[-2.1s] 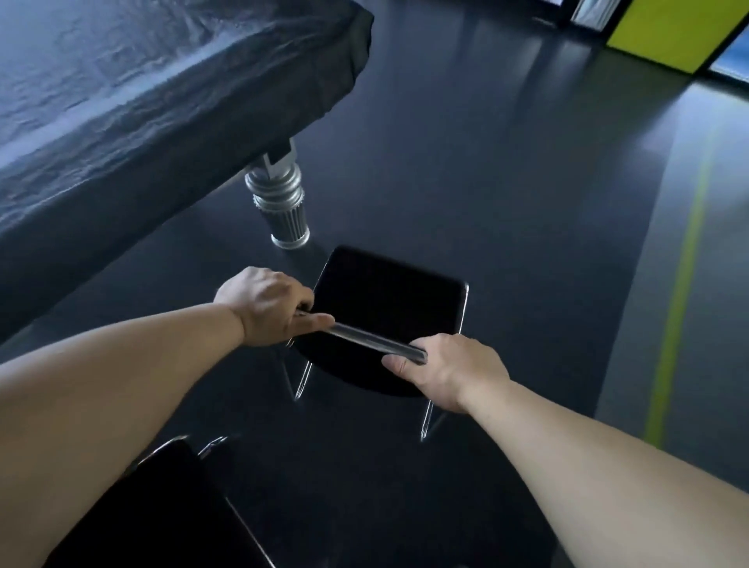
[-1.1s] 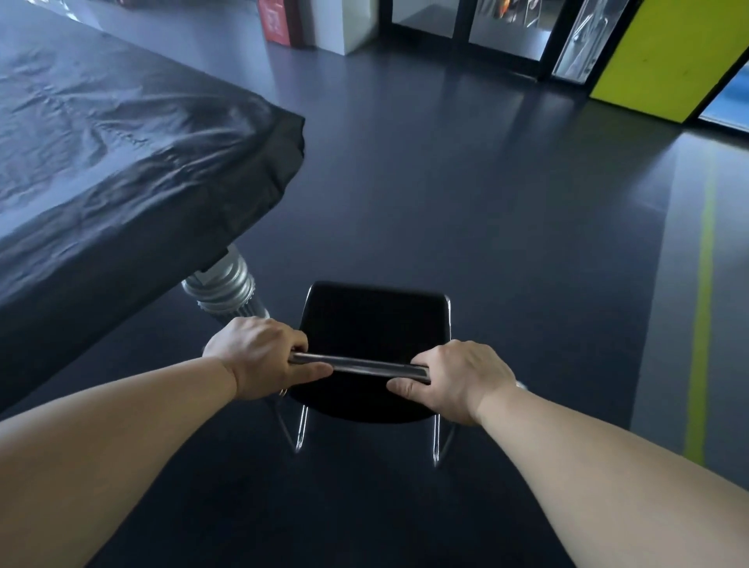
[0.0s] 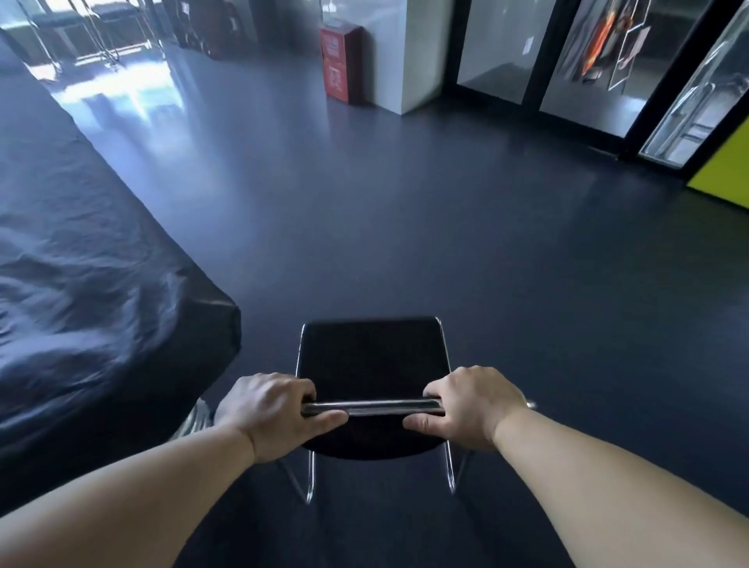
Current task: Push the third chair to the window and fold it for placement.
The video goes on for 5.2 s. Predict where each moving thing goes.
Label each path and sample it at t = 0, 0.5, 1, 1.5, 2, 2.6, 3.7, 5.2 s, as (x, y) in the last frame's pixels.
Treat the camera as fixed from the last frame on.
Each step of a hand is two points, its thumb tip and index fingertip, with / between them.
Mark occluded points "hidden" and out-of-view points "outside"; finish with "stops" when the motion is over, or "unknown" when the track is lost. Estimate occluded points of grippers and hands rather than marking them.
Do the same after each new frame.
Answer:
black folding chair with chrome frame: (374, 396) (396, 264) (383, 201) (327, 153) (293, 122) (273, 87) (228, 54) (178, 27)
left hand: (340, 415)/(300, 405) (369, 273)/(327, 288) (372, 203)/(336, 227) (310, 150)/(283, 170) (278, 115)/(256, 135) (262, 87)/(245, 100) (210, 45)/(194, 52) (162, 17)/(153, 34)
right hand: (403, 421)/(428, 401) (414, 270)/(433, 270) (405, 196)/(419, 199) (341, 149)/(359, 155) (306, 114)/(324, 120) (283, 75)/(296, 82) (230, 43)/(244, 54) (178, 17)/(191, 23)

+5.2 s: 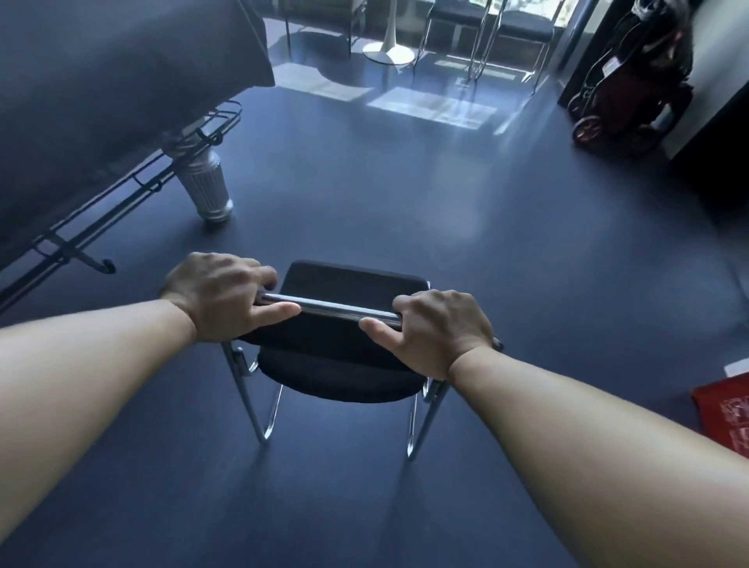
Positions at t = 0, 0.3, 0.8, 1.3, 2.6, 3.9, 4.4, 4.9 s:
black folding chair with chrome frame: (345, 334) (341, 240) (347, 165) (377, 103) (371, 19) outside outside outside
left hand: (290, 308)/(278, 284) (277, 213)/(276, 208) (320, 140)/(306, 143) (353, 83)/(330, 97) (359, 10)/(338, 27) outside outside outside
right hand: (364, 320)/(414, 328) (336, 234)/(377, 252) (364, 152)/(395, 168) (390, 93)/(414, 106) (384, 14)/(399, 22) outside outside outside

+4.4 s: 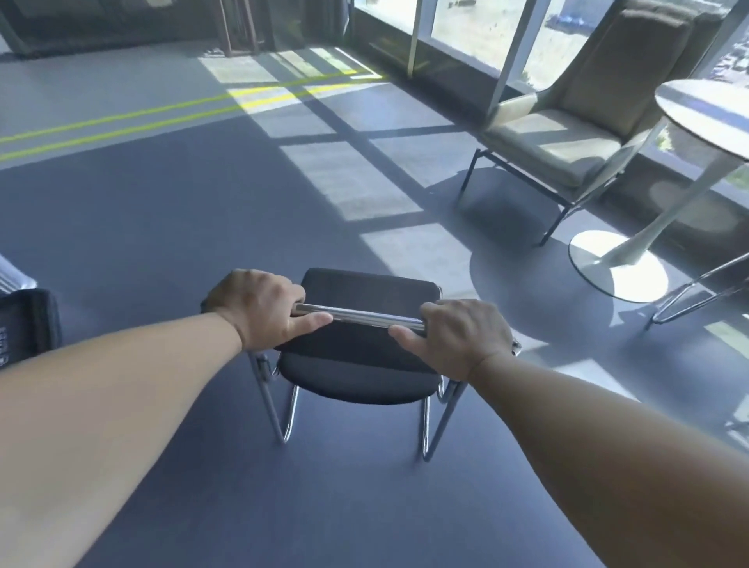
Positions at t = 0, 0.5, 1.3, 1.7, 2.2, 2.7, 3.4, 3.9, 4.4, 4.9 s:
black folding chair with chrome frame: (360, 340) (369, 231) (396, 126) (383, 84) (390, 56) (413, 35) (411, 11) (433, 4) outside outside
left hand: (324, 316)/(289, 307) (337, 196)/(311, 203) (403, 110)/(371, 123) (367, 67)/(346, 84) (386, 42)/(364, 53) (410, 28)/(391, 39) (405, 2)/(392, 10) outside/(412, 9) outside outside
right hand: (392, 326)/(439, 332) (388, 208)/(423, 225) (434, 121)/(458, 127) (397, 80)/(421, 92) (410, 52)/(433, 62) (432, 40)/(451, 42) (423, 13)/(440, 26) outside/(444, 15) outside/(456, 9) outside/(475, 6)

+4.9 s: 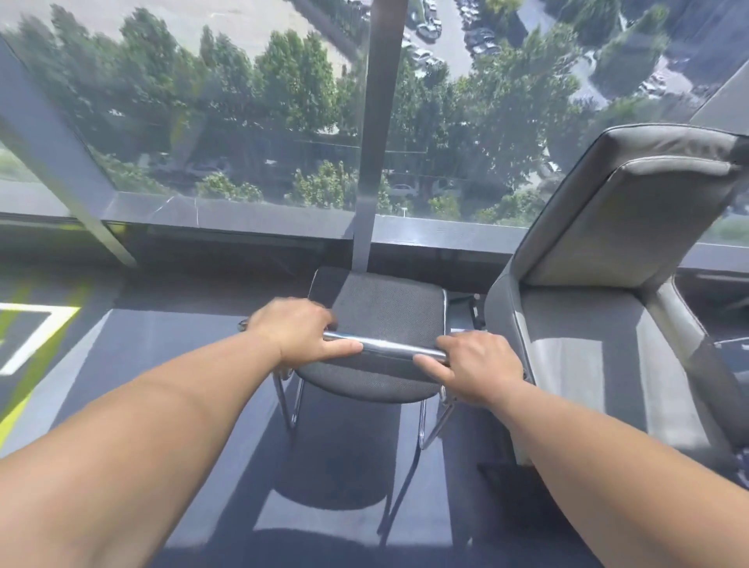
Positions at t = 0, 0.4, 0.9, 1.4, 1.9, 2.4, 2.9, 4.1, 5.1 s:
black folding chair with chrome frame: (372, 342) (382, 341) (416, 328) (422, 322) (436, 326) (417, 319) (417, 306) (438, 257) (453, 253)
left hand: (362, 347)/(327, 334) (365, 350)/(331, 354) (456, 334)/(415, 373) (476, 323)/(441, 337) (455, 273)/(426, 254) (504, 260)/(500, 244) (464, 208)/(445, 197) (429, 171)/(390, 173) (430, 169)/(390, 173)
right hand: (418, 357)/(453, 362) (416, 358)/(438, 363) (491, 304)/(491, 292) (493, 279)/(474, 254) (492, 276)/(504, 239) (459, 323)/(478, 310) (471, 273)/(496, 271) (465, 187)/(483, 194) (469, 178)/(487, 181)

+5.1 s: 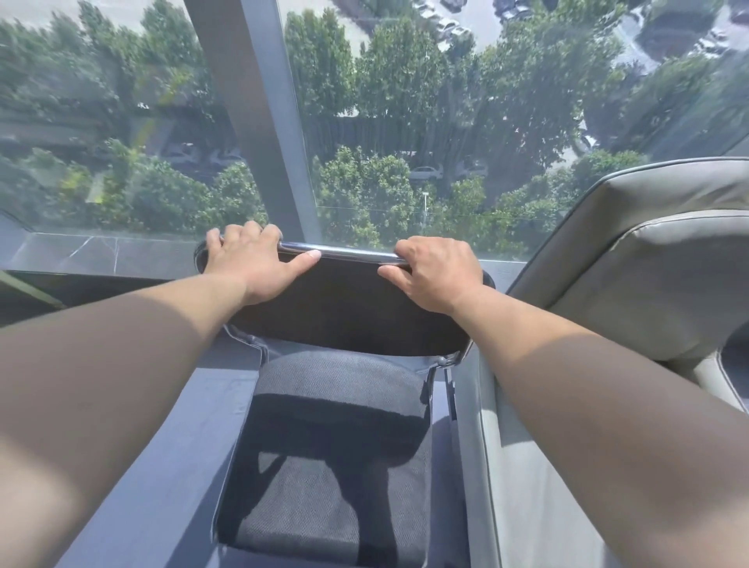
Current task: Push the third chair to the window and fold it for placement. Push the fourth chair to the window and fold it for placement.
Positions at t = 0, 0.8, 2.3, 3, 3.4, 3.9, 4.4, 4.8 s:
black folding chair with chrome frame: (337, 398) (355, 381) outside hidden hidden hidden hidden hidden
left hand: (315, 253)/(270, 251) (339, 250)/(293, 250) unknown
right hand: (377, 264)/(409, 266) (402, 261)/(434, 261) outside unknown

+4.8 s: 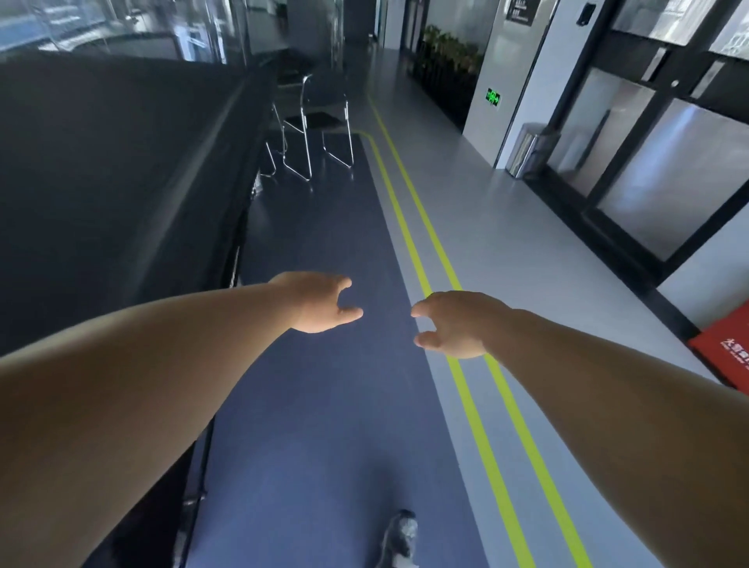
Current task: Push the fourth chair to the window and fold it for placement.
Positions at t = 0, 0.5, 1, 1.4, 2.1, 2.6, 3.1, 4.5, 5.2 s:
left hand: (361, 306)/(349, 274) (376, 164)/(365, 160) (366, 110)/(358, 111) (369, 88)/(361, 89) (350, 62)/(344, 64) (334, 60)/(328, 63) (323, 66)/(316, 71) (329, 73)/(321, 83) (340, 73)/(336, 86)
right hand: (415, 330)/(409, 304) (408, 177)/(406, 174) (385, 118)/(383, 117) (384, 94)/(382, 94) (366, 67)/(364, 69) (350, 62)/(348, 64) (334, 67)/(335, 70) (338, 71)/(341, 79) (346, 68)/(345, 80)

